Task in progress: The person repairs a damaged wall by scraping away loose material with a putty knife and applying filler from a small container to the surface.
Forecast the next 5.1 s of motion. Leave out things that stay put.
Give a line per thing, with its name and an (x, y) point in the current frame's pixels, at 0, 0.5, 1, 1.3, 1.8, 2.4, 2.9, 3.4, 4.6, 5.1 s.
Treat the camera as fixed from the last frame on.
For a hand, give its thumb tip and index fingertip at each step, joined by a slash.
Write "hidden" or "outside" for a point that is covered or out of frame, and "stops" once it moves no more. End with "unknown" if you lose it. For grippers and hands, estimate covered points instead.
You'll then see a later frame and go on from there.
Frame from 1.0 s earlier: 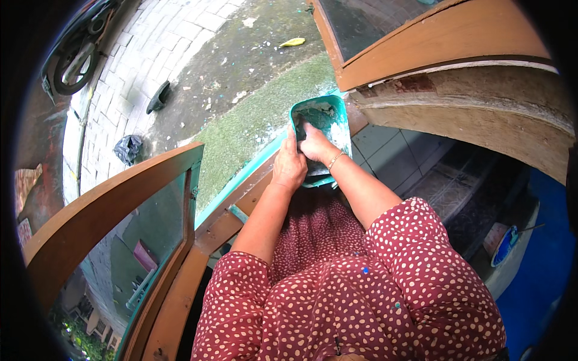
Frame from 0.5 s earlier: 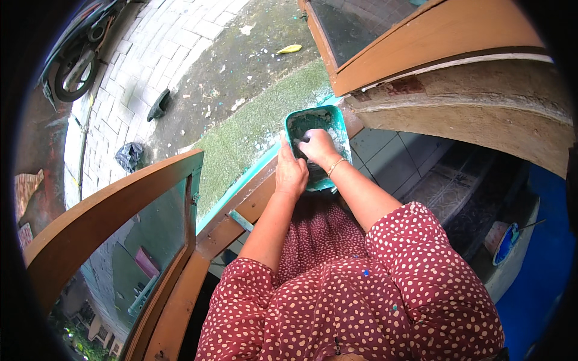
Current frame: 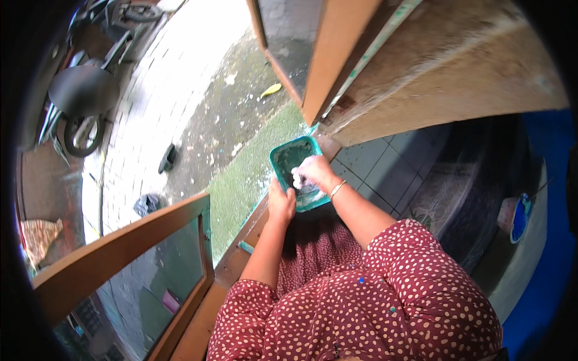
lump of white filler putty: (297, 179) (289, 170) (328, 172) (343, 177) (350, 177) (407, 105) (425, 108) (420, 111) (417, 113) (421, 122)
left hand: (290, 189)/(276, 174) (272, 189)/(257, 174) (332, 162)/(327, 139) (347, 163)/(364, 131) (343, 139)/(361, 106) unknown
right hand: (292, 171)/(295, 174) (284, 173)/(284, 174) (329, 170)/(323, 168) (346, 173)/(340, 174) (351, 172)/(346, 171) (406, 122)/(414, 107) (418, 119)/(427, 106) (416, 123)/(419, 112) (414, 122)/(413, 115) (420, 119)/(416, 115)

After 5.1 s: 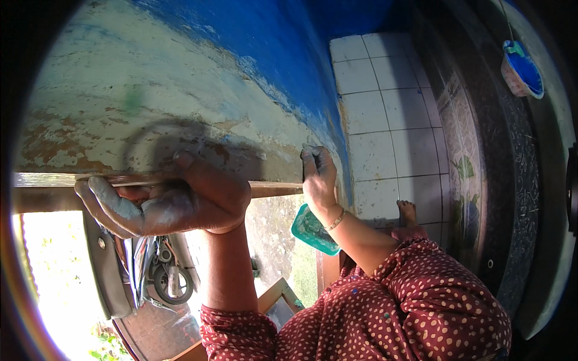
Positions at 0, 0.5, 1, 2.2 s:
left hand: (162, 151)/(97, 173) (166, 167)/(85, 190) (174, 151)/(102, 184) (204, 151)/(117, 192)
right hand: (306, 154)/(303, 152) (308, 161)/(307, 154) (298, 179)/(304, 168) (322, 158)/(313, 171)

